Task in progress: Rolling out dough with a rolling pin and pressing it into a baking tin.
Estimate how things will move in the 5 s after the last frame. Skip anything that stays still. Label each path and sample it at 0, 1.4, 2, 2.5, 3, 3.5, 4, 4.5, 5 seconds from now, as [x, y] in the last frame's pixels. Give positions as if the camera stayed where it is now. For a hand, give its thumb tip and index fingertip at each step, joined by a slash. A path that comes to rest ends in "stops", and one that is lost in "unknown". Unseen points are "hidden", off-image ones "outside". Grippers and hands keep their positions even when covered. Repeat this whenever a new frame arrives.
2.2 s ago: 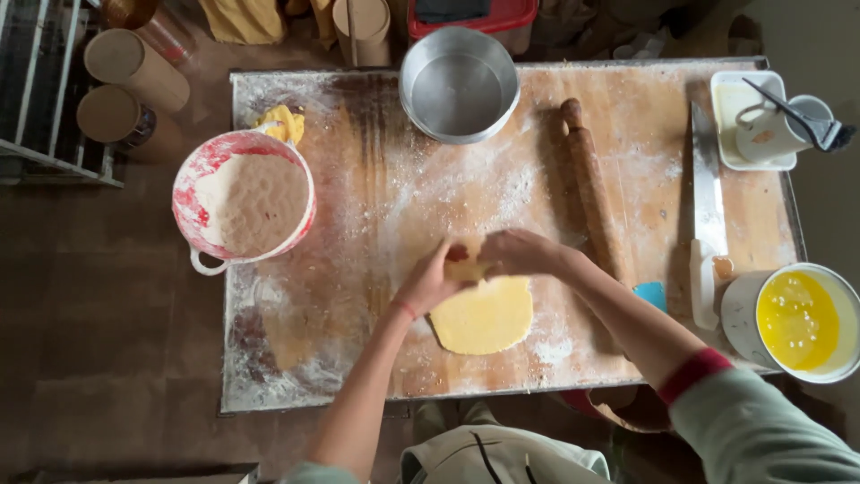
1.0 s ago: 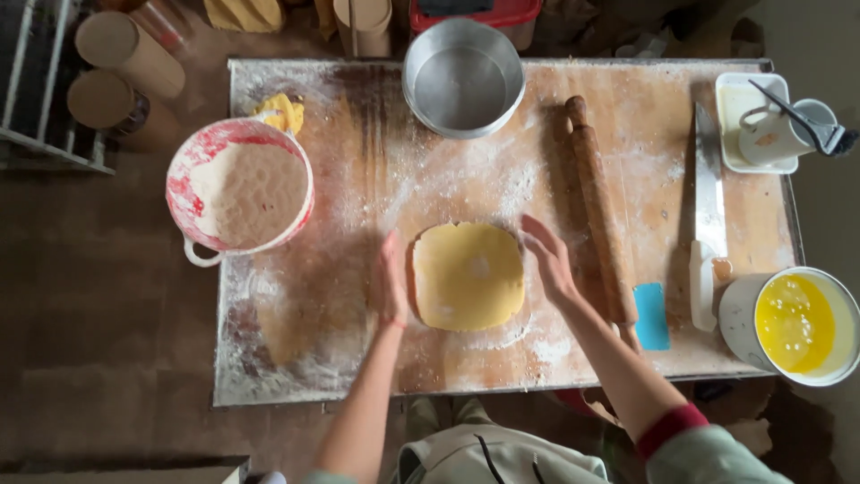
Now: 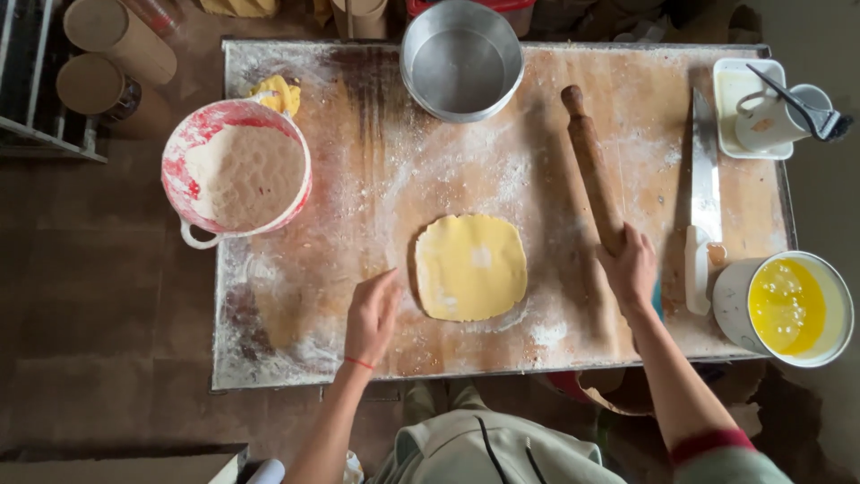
wooden rolling pin: [601, 204] [469, 242] [479, 307] [613, 205] [594, 211] stops
left hand: [398, 290]/[396, 272] [397, 208]/[371, 178] [410, 320]/[422, 292] [478, 280]/[472, 239] [489, 278]/[474, 232] [492, 278]/[477, 231] [493, 290]/[473, 248] [490, 287]/[468, 244] [451, 245]/[442, 216]
right hand: [600, 248]/[623, 227] [525, 193]/[536, 165] [530, 315]/[533, 281] [600, 253]/[625, 246] [511, 216]/[501, 206] [494, 218]/[472, 209] [453, 224]/[424, 218] [462, 226]/[430, 224] [494, 224]/[489, 203]

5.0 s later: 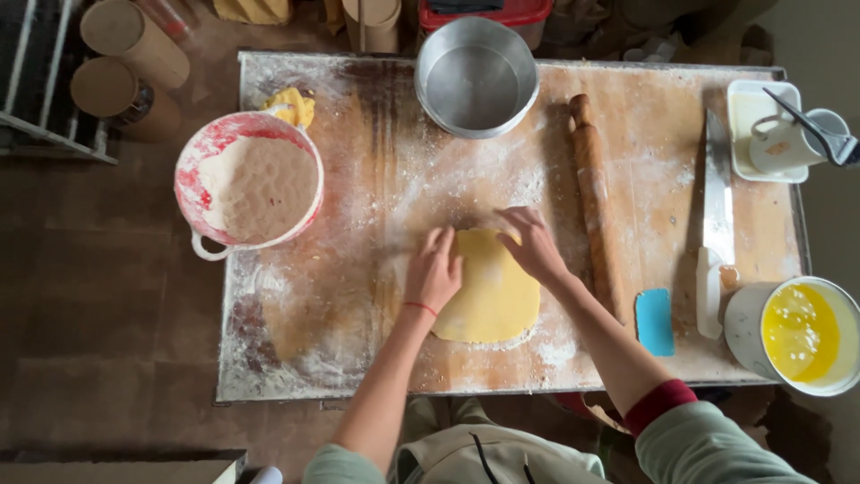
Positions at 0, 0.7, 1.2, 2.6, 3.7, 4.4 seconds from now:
left hand: [457, 257]/[448, 227] [434, 330]/[417, 316] [430, 334]/[421, 324] [409, 275]/[398, 248] [457, 321]/[434, 285] [497, 340]/[478, 292]
right hand: [501, 236]/[497, 215] [526, 342]/[534, 318] [541, 324]/[552, 295] [558, 286]/[563, 261] [570, 253]/[559, 228] [589, 267]/[615, 255]

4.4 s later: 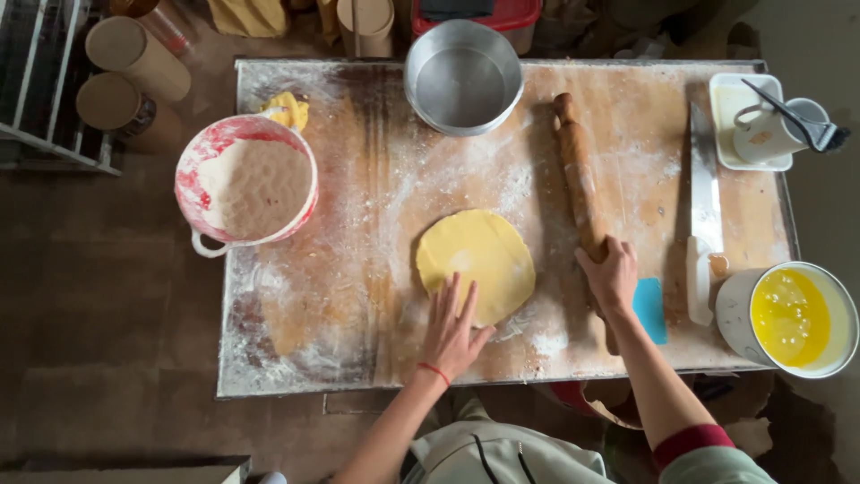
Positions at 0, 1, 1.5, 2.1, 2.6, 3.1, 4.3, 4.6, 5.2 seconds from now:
wooden rolling pin: [589, 222] [480, 264] [484, 278] [486, 297] [472, 253] [478, 225] [597, 196] [604, 207] [604, 207]
round metal baking tin: [464, 75] [464, 75] [464, 75] [464, 75] [464, 75] [464, 75] [449, 84] [460, 68] [334, 334]
left hand: [490, 327]/[469, 280] [426, 306]/[397, 259] [413, 265]/[389, 231] [412, 321]/[401, 289] [407, 224]/[389, 191] [413, 167]/[397, 151] [411, 103]/[397, 113] [421, 83]/[418, 97] [304, 381]/[312, 384]
right hand: [579, 253]/[604, 241] [515, 269]/[530, 231] [521, 268]/[532, 228] [527, 304]/[530, 270] [511, 245]/[529, 209] [525, 191]/[542, 164] [587, 231]/[615, 207] [534, 241]/[543, 219] [499, 241]/[514, 232]

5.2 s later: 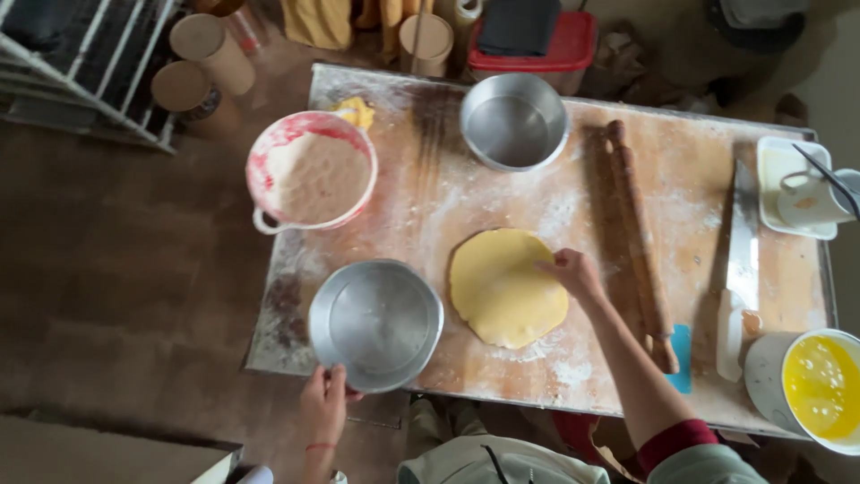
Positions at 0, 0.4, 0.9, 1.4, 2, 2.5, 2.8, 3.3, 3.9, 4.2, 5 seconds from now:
yellow dough sheet: [508, 288] [523, 292] [443, 345] [372, 337] [382, 318] [389, 321] [381, 324] [387, 321] [392, 320] [392, 322] [387, 325]
round metal baking tin: [375, 325] [386, 317] [386, 317] [386, 317] [386, 317] [392, 321] [394, 320] [393, 322] [404, 317] stops
left hand: [340, 366]/[345, 370] [354, 350]/[342, 362] [345, 324]/[391, 290] [299, 348]/[352, 322] [353, 326]/[372, 312] [390, 345]/[387, 324] [365, 333]/[355, 318] [421, 355]/[408, 310] [411, 320]/[394, 276] [408, 323]/[390, 280] [395, 323]/[376, 290]
right hand: [539, 266]/[554, 262] [548, 272]/[552, 259] [477, 316]/[468, 303] [433, 303]/[426, 282] [429, 316]/[437, 282] [427, 327]/[428, 276] [422, 321]/[427, 266] [425, 307]/[422, 268] [405, 314]/[389, 278] [397, 311]/[381, 282] [400, 302]/[381, 272]

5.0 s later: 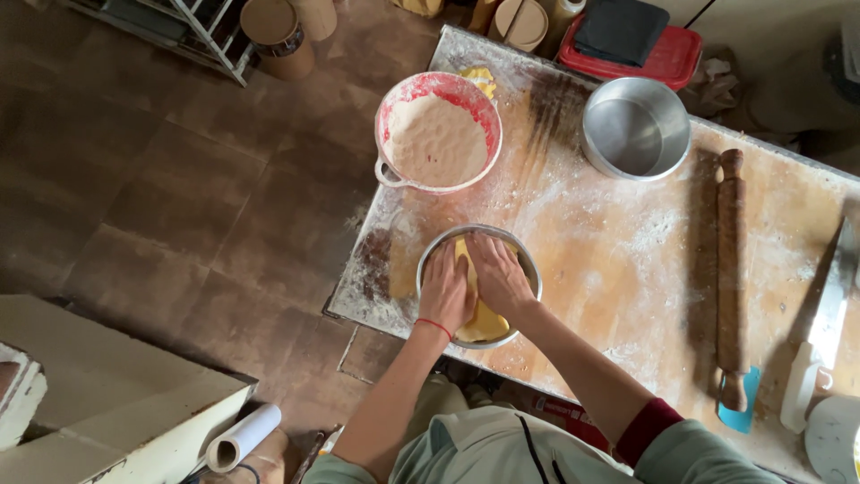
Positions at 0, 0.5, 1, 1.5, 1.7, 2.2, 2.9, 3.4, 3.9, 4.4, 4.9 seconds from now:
yellow dough sheet: [476, 288] [478, 290] [481, 288] [474, 289] [477, 286] [476, 286] [481, 287] [484, 286] [485, 282] [487, 283] [491, 275]
round metal baking tin: [478, 286] [479, 290] [481, 288] [477, 286] [477, 286] [477, 286] [481, 285] [484, 283] [488, 280] stops
left hand: [471, 289]/[461, 252] [429, 298]/[427, 297] [483, 301]/[480, 257] [476, 289]/[470, 255] [468, 282]/[461, 242] [473, 274]/[482, 243] [476, 242]/[481, 234] [473, 230]/[483, 223] [470, 236]/[479, 224] [472, 236]/[480, 228] [449, 250]/[465, 233]
right hand: [485, 269]/[474, 235] [531, 260]/[530, 242] [506, 257]/[504, 242] [482, 282]/[471, 250] [480, 282]/[472, 241] [486, 287]/[488, 248] [493, 253]/[498, 239] [494, 239]/[501, 240] [493, 238]/[495, 227] [489, 241]/[490, 231] [532, 243]/[541, 221]

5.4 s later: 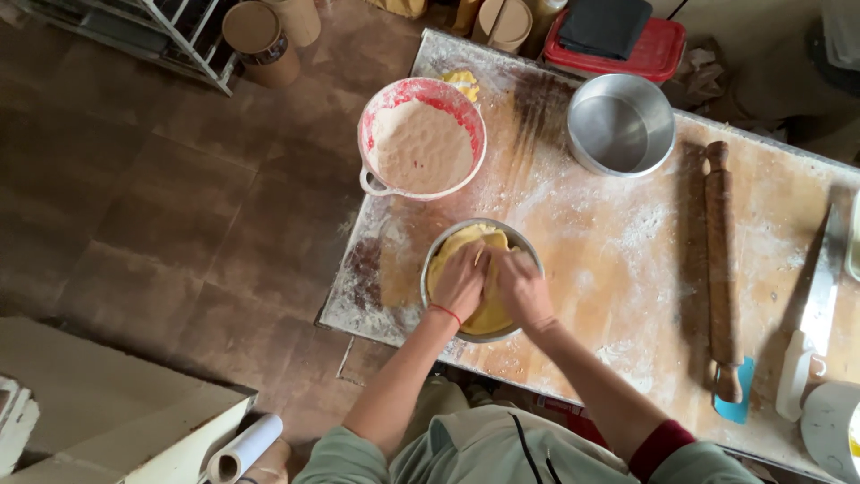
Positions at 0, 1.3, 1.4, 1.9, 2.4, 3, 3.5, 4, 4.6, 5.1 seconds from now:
left hand: [481, 274]/[485, 250] [474, 275]/[470, 235] [460, 265]/[461, 233] [432, 244]/[432, 235] [432, 246]/[430, 238] [432, 246]/[430, 236] [426, 273]/[418, 262] [429, 243]/[433, 225] [427, 245]/[431, 228] [423, 248]/[425, 237]
right hand: [500, 264]/[494, 246] [490, 267]/[478, 234] [498, 269]/[482, 238] [448, 297]/[439, 261] [454, 297]/[444, 261] [449, 305]/[437, 266] [461, 297]/[458, 259] [448, 277]/[457, 237] [455, 270]/[447, 236] [447, 292]/[438, 256]

